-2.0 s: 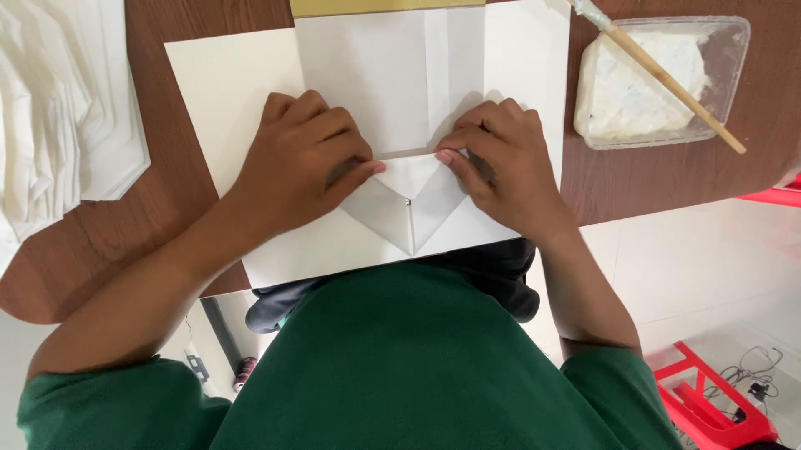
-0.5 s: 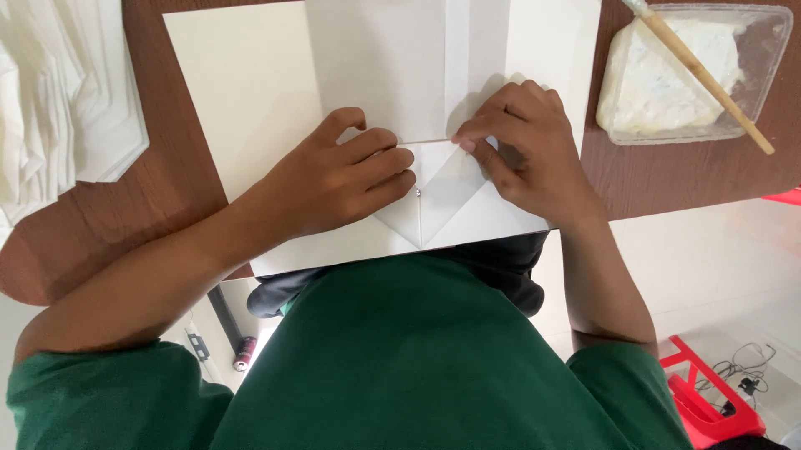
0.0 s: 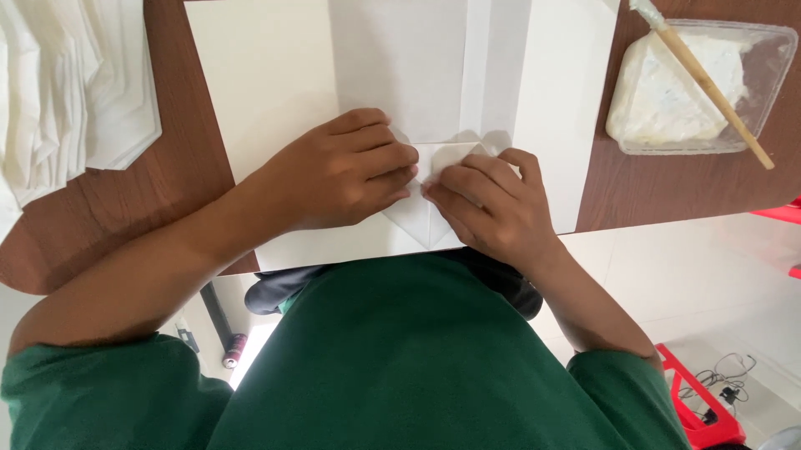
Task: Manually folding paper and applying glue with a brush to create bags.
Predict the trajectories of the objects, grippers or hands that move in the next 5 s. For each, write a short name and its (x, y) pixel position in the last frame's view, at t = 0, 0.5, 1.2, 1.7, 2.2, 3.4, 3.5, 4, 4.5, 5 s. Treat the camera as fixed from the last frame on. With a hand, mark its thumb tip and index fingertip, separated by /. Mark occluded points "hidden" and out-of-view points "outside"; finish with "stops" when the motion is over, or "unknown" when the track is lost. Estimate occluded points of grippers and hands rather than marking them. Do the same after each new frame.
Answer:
left hand: (415, 174)/(404, 173) (409, 174)/(396, 173) (400, 186)/(419, 179) (379, 154)/(370, 148) (394, 172)/(396, 154) (404, 162)/(395, 162) (399, 167)/(398, 168) (388, 221)/(386, 208) (387, 228)/(425, 187) (404, 228)/(423, 186)
right hand: (426, 181)/(436, 192) (429, 210)/(430, 165) (428, 215)/(433, 157) (425, 223)/(430, 159) (422, 228)/(425, 169) (432, 248)/(438, 250) (434, 246)/(439, 249) (425, 250)/(434, 245) (428, 248)/(431, 257) (423, 253)/(429, 250)

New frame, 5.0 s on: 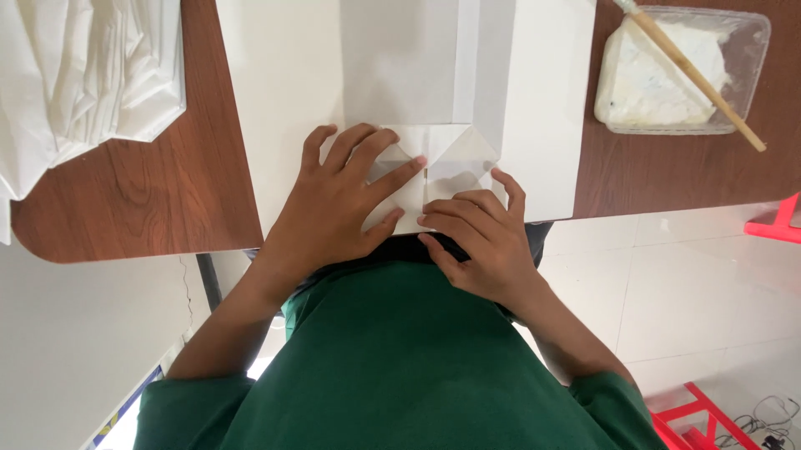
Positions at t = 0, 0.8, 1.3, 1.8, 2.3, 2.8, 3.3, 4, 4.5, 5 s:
white paper bag: (425, 100) (424, 103) (426, 109) (426, 110) (425, 113) (426, 113) (426, 114) (427, 108) (422, 82) (426, 71)
wooden-handled glue brush: (686, 65) (686, 65) (686, 65) (686, 65) (686, 65) (686, 65) (686, 65) (686, 65) (686, 65) (663, 64)
left hand: (402, 202)/(419, 158) (402, 197)/(408, 198) (388, 196)/(395, 193) (400, 189)/(387, 188) (391, 165)/(420, 161) (383, 149)/(415, 144) (423, 202)/(406, 136) (404, 222)/(391, 152) (393, 173)/(381, 118) (474, 146)/(476, 126)
right hand: (419, 226)/(424, 221) (442, 198)/(445, 202) (442, 200)/(447, 198) (445, 176)/(453, 184) (444, 166)/(454, 172) (444, 157)/(461, 151) (419, 202)/(454, 150) (468, 197)/(484, 168) (488, 157)/(509, 138) (699, 58)/(708, 45)

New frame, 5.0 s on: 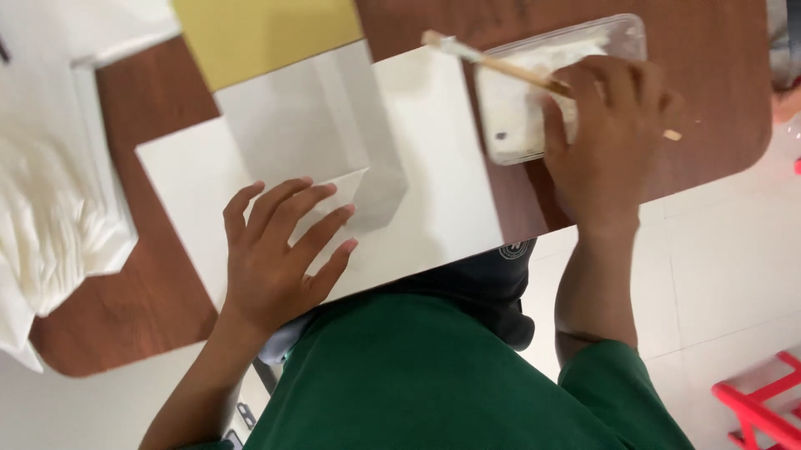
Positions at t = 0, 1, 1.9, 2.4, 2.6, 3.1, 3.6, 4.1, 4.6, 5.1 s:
white paper bag: (318, 160) (315, 140) (315, 140) (315, 140) (315, 140) (315, 140) (315, 140) (315, 140) (323, 156) (341, 162)
wooden-handled glue brush: (548, 84) (646, 285) (622, 270) (638, 279) (638, 268) (671, 269) (641, 278) (717, 227) (683, 224) (524, 315)
clear plastic tub of white glue: (557, 90) (564, 104) (555, 93) (555, 96) (557, 94) (561, 94) (561, 92) (553, 85) (559, 89) (559, 89)
left hand: (350, 229)/(347, 212) (541, 164)/(518, 77) (528, 170)/(503, 79) (529, 170)/(503, 78) (528, 168)/(505, 78) (535, 170)/(509, 71) (535, 171)/(510, 71) (527, 172)/(496, 58) (348, 189)/(355, 175) (301, 233)/(336, 211)
right hand: (548, 91)/(557, 74) (675, 249)/(647, 233) (632, 220)/(611, 207) (649, 241)/(627, 220) (653, 220)/(634, 212) (663, 218)/(668, 206) (658, 233)/(635, 216) (765, 211)/(730, 194) (663, 223)/(638, 219) (432, 309)/(430, 297)

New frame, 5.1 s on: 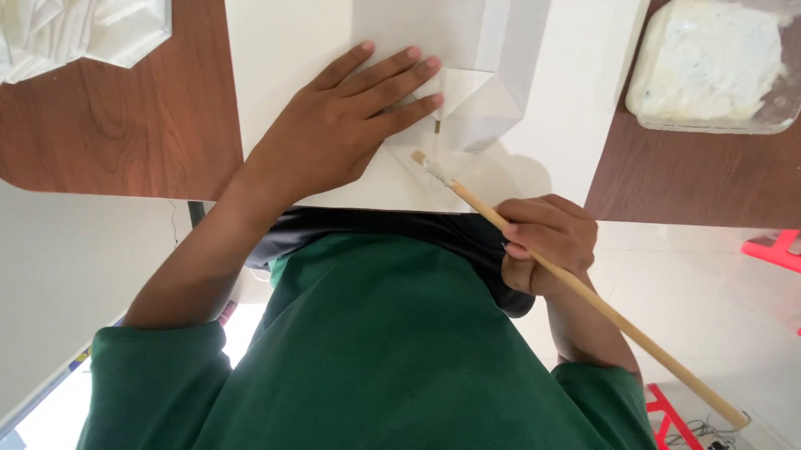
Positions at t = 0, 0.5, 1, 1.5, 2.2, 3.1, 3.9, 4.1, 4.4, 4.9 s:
wooden-handled glue brush: (576, 285) (561, 286) (585, 298) (547, 296) (542, 289) (583, 311) (538, 310) (573, 300) (599, 305) (609, 306)
left hand: (378, 108)/(440, 96) (381, 105)/(435, 92) (376, 101)/(435, 93) (380, 102)/(436, 91) (379, 103)/(437, 92) (379, 99)/(440, 100) (386, 101)/(441, 100) (393, 107)/(441, 100) (408, 125)/(443, 98) (410, 122)/(443, 98)
right hand: (518, 245)/(511, 233) (498, 233)/(494, 227) (507, 247)/(511, 248) (483, 242)/(494, 242) (490, 248)/(498, 241) (527, 267)/(526, 261) (508, 262)/(509, 259) (540, 267)/(536, 258) (552, 266)/(547, 256) (544, 263)/(535, 256)

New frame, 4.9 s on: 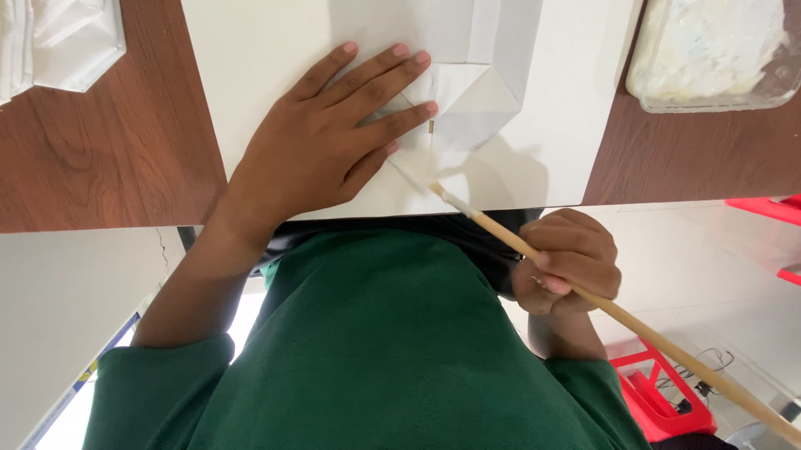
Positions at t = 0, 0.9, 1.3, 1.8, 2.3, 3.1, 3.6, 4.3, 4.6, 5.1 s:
wooden-handled glue brush: (616, 312) (598, 304) (568, 298) (578, 305) (580, 318) (601, 219) (726, 61) (729, 36) (722, 35) (722, 35)
left hand: (399, 133)/(432, 105) (394, 151)/(434, 106) (397, 167)/(433, 107) (411, 196)/(432, 105) (410, 191)/(436, 111) (598, 164)/(607, 175) outside outside outside (377, 123)/(410, 113)
right hand: (549, 273)/(537, 260) (536, 253)/(528, 241) (500, 248)/(487, 230) (487, 244)/(485, 237) (531, 279)/(520, 267) (613, 219)/(591, 211) outside outside outside (653, 172)/(651, 183)

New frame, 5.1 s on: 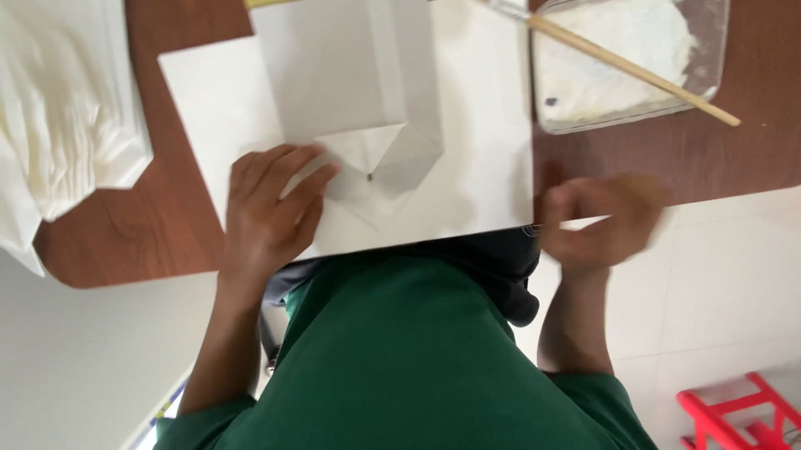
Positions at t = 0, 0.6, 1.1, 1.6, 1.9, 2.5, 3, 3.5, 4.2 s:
white paper bag: (354, 108) (366, 106) (364, 107) (368, 107) (371, 109) (370, 110) (369, 112) stops
left hand: (314, 179)/(333, 168) (327, 189)/(346, 168) (338, 196)/(325, 184) (334, 191)/(323, 189) (330, 183)/(358, 171) (342, 195)/(354, 154) (349, 187)/(350, 158) (340, 172)/(347, 164) (330, 180)/(352, 183)
right hand: (562, 186)/(571, 196) (373, 234)/(386, 237) (359, 198)/(378, 180) (394, 183)/(404, 180) (388, 173)/(404, 173) (387, 175)/(420, 160) (364, 173)/(398, 121) (394, 155)/(390, 168) (392, 213)/(388, 205)

